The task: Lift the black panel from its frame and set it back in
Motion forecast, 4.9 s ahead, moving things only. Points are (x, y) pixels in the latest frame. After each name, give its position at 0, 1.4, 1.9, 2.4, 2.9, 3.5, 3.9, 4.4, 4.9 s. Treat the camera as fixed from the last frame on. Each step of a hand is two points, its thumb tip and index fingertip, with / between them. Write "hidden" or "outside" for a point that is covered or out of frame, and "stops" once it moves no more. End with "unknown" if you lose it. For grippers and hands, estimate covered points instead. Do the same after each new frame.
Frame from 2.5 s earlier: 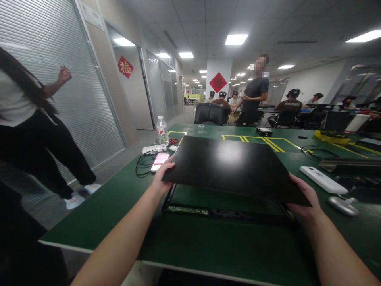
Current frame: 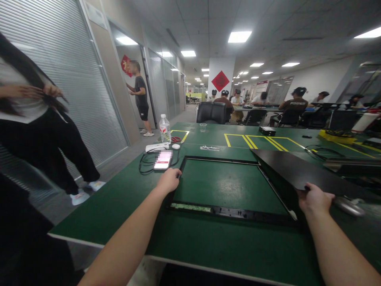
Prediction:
flat black panel: (304, 172) (248, 162) (229, 168) (225, 169) (216, 171) (214, 172) (217, 173) (220, 178) (221, 178)
left hand: (176, 181)/(182, 176) (168, 153)/(183, 157) (175, 161)/(179, 155) (173, 158)/(175, 155) (170, 160)/(171, 154) (170, 160)/(170, 153) (172, 161)/(172, 155) (178, 166)/(176, 160) (179, 167)/(177, 161)
right hand: (301, 184)/(325, 188) (304, 181)/(303, 172) (284, 181)/(277, 171) (273, 184)/(267, 175) (270, 185)/(265, 181) (274, 183)/(269, 175) (277, 182)/(273, 177) (279, 181)/(276, 179) (278, 181)/(277, 181)

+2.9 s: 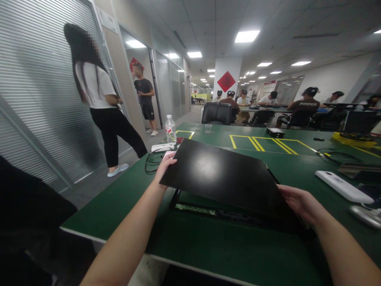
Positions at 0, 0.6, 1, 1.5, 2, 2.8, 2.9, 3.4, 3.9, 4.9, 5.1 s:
flat black panel: (221, 173) (220, 174) (223, 175) (226, 180) (226, 180) (227, 182) (227, 181) (228, 179) (228, 180) (229, 183) (229, 183)
left hand: (176, 160)/(177, 155) (176, 160)/(176, 154) (178, 162)/(178, 156) (184, 167)/(181, 161) (185, 168)/(182, 161) (186, 169)/(183, 163) (186, 169)/(183, 163) (189, 169)/(185, 163) (190, 170)/(186, 164) (193, 173)/(187, 167) (193, 173)/(187, 167)
right hand: (279, 190)/(274, 185) (283, 187)/(278, 179) (286, 186)/(282, 181) (288, 186)/(286, 184) (287, 186)/(286, 185) (288, 187)/(287, 186) (288, 187)/(287, 186) (289, 186)/(289, 185) (289, 188)/(289, 185) (284, 190)/(284, 188) (284, 189)/(283, 191)

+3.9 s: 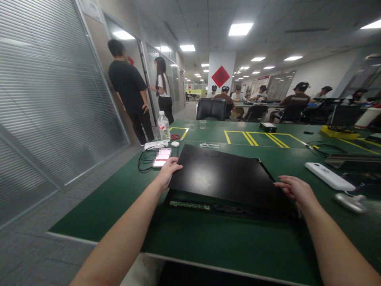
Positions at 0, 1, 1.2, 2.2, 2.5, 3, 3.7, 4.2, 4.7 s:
left hand: (183, 167)/(179, 160) (186, 169)/(180, 163) (186, 170)/(181, 163) (186, 171)/(181, 164) (186, 170)/(181, 164) (186, 169)/(182, 163) (185, 176)/(184, 172) (185, 178)/(182, 173) (184, 178)/(181, 174)
right hand: (280, 180)/(280, 178) (275, 182)/(275, 180) (275, 181)/(274, 184) stops

